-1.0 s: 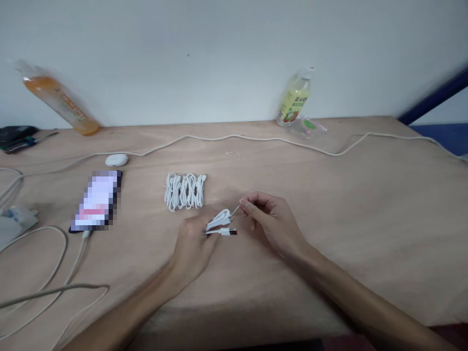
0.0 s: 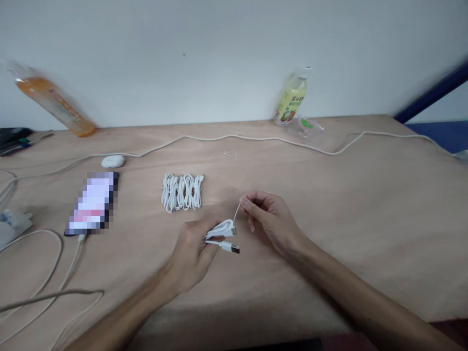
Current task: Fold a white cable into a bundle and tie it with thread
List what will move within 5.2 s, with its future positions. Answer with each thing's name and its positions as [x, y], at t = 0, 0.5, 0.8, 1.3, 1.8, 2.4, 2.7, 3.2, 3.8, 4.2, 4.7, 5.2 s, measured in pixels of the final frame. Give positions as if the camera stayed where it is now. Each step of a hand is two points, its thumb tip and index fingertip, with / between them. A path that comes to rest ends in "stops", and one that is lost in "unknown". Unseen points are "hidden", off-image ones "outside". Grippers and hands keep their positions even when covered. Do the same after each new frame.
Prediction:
white USB cable: [219, 233] [207, 214] [206, 204] [229, 219] [227, 246] [222, 217] [225, 221] [225, 225] [226, 226] [220, 233] [217, 231] [213, 227]
left hand: [217, 237]/[233, 232] [217, 217]/[221, 211] [221, 209]/[217, 211] [239, 221]/[233, 239] [239, 224]/[241, 260] [227, 210]/[238, 217] [232, 212]/[247, 222] [231, 217]/[242, 203] [238, 224]/[236, 222] [230, 210]/[227, 222] [221, 206]/[217, 219] [217, 201]/[215, 219]
right hand: [237, 197]/[242, 210] [241, 200]/[248, 211] [253, 195]/[257, 208] [231, 226]/[226, 210] [229, 228]/[231, 233] [230, 217]/[234, 196] [230, 213]/[234, 200] [230, 212]/[236, 213] [235, 207]/[238, 213] [228, 220]/[226, 216] [226, 227]/[222, 224] [229, 227]/[223, 216]

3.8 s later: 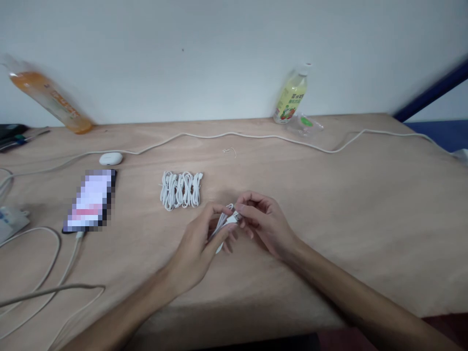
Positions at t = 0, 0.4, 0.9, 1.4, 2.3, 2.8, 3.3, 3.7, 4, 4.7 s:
white USB cable: [224, 223] [219, 231] [215, 228] [211, 225] [219, 226] [219, 223] [223, 223] [222, 222] [226, 222] [234, 224]
left hand: [237, 222]/[234, 220] [228, 208]/[226, 219] [220, 203]/[215, 217] [215, 199]/[213, 217] [215, 199]/[216, 216] [216, 201]/[217, 214] [215, 202]/[224, 214] [220, 203]/[222, 215] [221, 206]/[228, 216] [232, 209]/[225, 222]
right hand: [233, 205]/[237, 211] [226, 218]/[224, 214] [224, 224]/[221, 221] [228, 225]/[221, 213] [228, 210]/[220, 210] [232, 203]/[218, 201] [234, 201]/[220, 199] [237, 196]/[218, 200] [242, 200]/[226, 208] [247, 205]/[233, 215]

